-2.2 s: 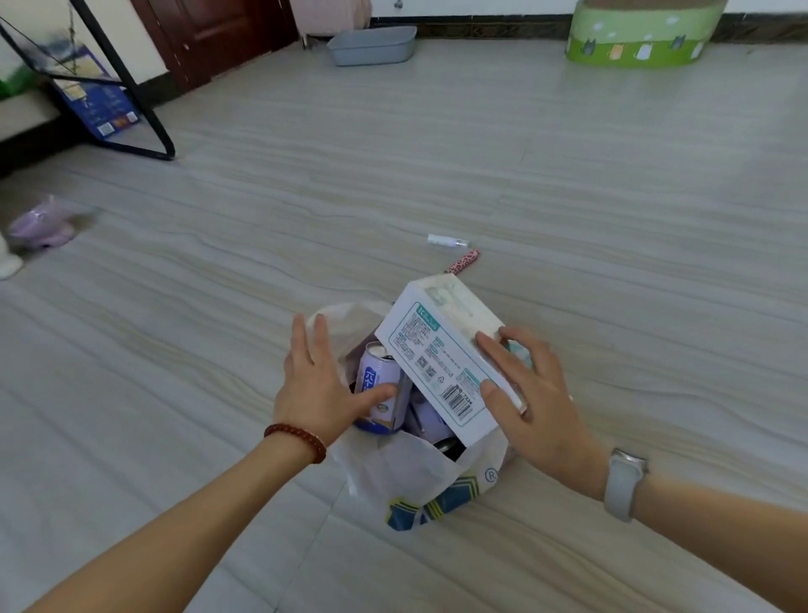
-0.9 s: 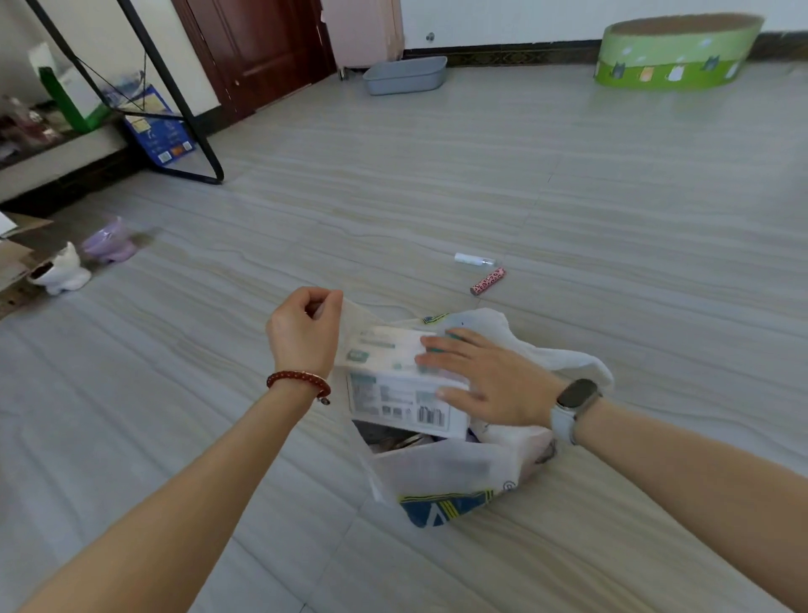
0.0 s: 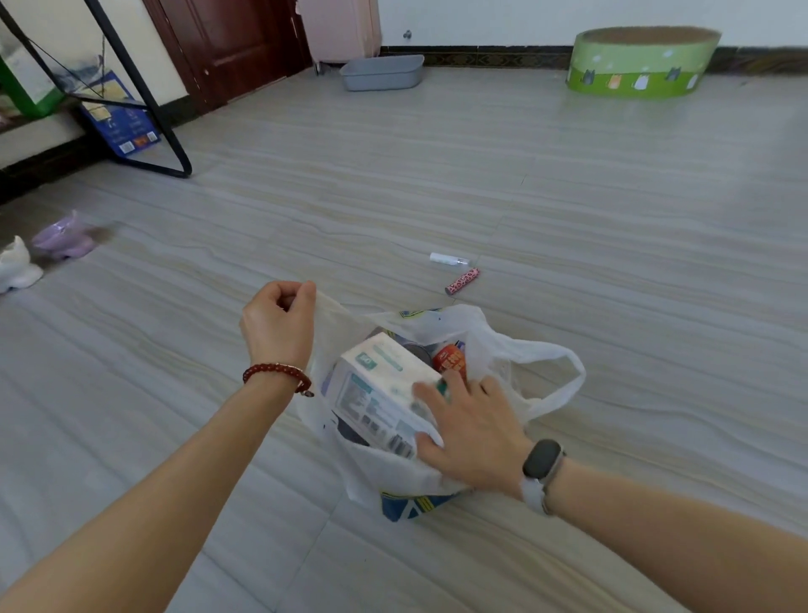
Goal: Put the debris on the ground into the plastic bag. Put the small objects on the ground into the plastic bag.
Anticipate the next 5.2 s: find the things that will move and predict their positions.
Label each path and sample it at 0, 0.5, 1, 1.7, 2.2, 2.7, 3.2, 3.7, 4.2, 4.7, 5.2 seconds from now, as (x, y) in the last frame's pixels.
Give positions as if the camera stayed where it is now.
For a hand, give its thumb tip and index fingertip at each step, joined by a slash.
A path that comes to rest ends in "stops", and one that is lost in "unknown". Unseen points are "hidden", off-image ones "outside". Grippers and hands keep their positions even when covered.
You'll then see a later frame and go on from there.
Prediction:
white and teal carton: (385, 392) (379, 386) (383, 396) (394, 395) (396, 391) (411, 385) stops
left hand: (306, 278)/(308, 288) (331, 311)/(333, 317) (314, 294)/(317, 306) (324, 289)/(325, 307) (360, 307)/(355, 310) (471, 93)/(436, 39) outside outside outside outside (468, 162)/(475, 187)
right hand: (414, 426)/(415, 382) (417, 430)/(395, 374) (428, 419)/(402, 374) (382, 405)/(397, 346) (405, 361)/(399, 326) (644, 87)/(634, 95) unknown

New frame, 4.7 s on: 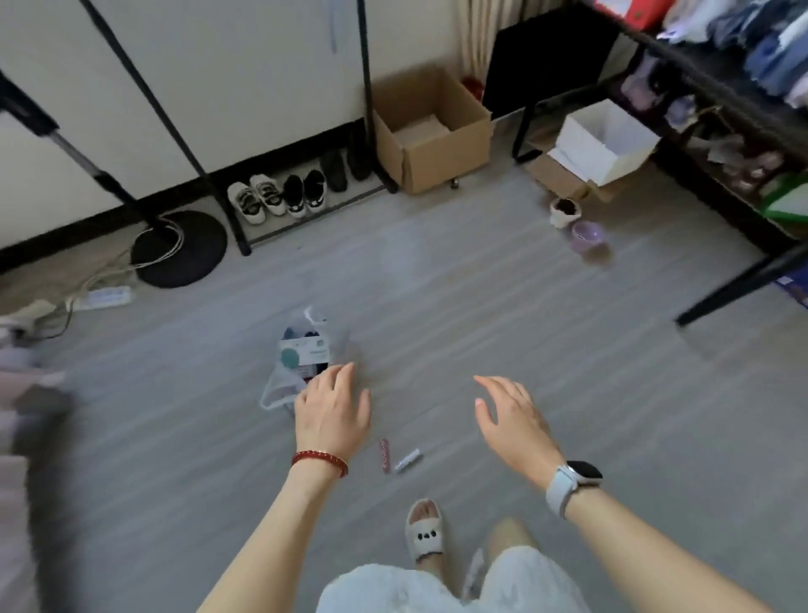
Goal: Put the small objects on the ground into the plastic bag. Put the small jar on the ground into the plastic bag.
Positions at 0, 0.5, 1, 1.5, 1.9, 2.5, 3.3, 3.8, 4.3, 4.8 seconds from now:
pink patterned tube: (384, 455) (384, 455) (383, 448) (308, 387) (295, 377) (308, 361) hidden hidden hidden hidden
small white tube: (407, 460) (407, 460) (402, 455) (342, 365) (315, 360) hidden hidden hidden hidden hidden
left hand: (364, 400)/(352, 379) (368, 440)/(358, 437) (384, 453)/(378, 453) (312, 391)/(307, 392) (295, 382)/(302, 383) (305, 359)/(304, 359) (403, 152)/(397, 146) (479, 71)/(471, 69) (456, 135)/(450, 117) (430, 155)/(440, 137)
right hand: (478, 395)/(477, 373) (414, 417)/(409, 412) (413, 453)/(407, 450) (349, 371)/(350, 367) (314, 360)/(321, 367) (327, 354)/(329, 352) (482, 159)/(484, 158) (541, 80)/(540, 82) (487, 130)/(487, 129) (458, 184)/(463, 179)

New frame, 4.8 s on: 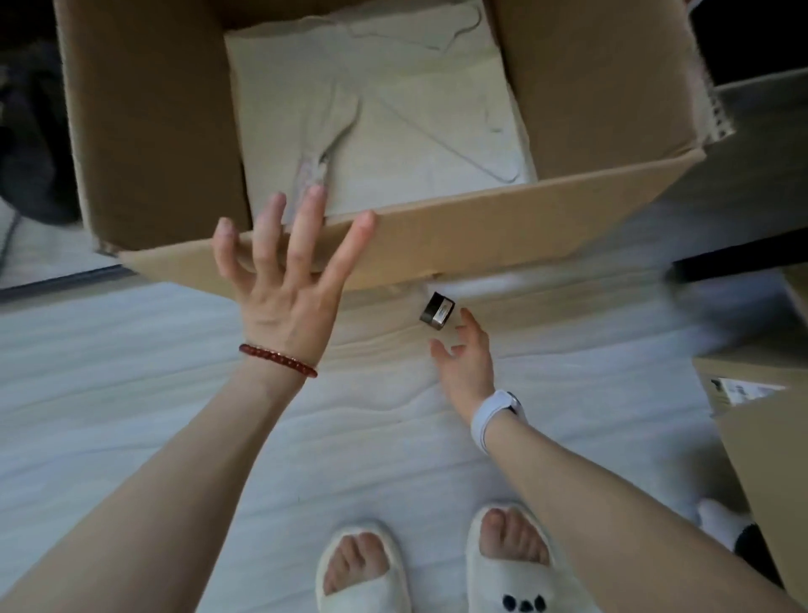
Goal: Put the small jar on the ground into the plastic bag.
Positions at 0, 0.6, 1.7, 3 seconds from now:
small dark jar: (437, 311) (446, 381) hidden outside
left hand: (324, 244)/(359, 202) (300, 322)/(340, 215) unknown
right hand: (432, 340)/(460, 308) (431, 388)/(440, 367) unknown

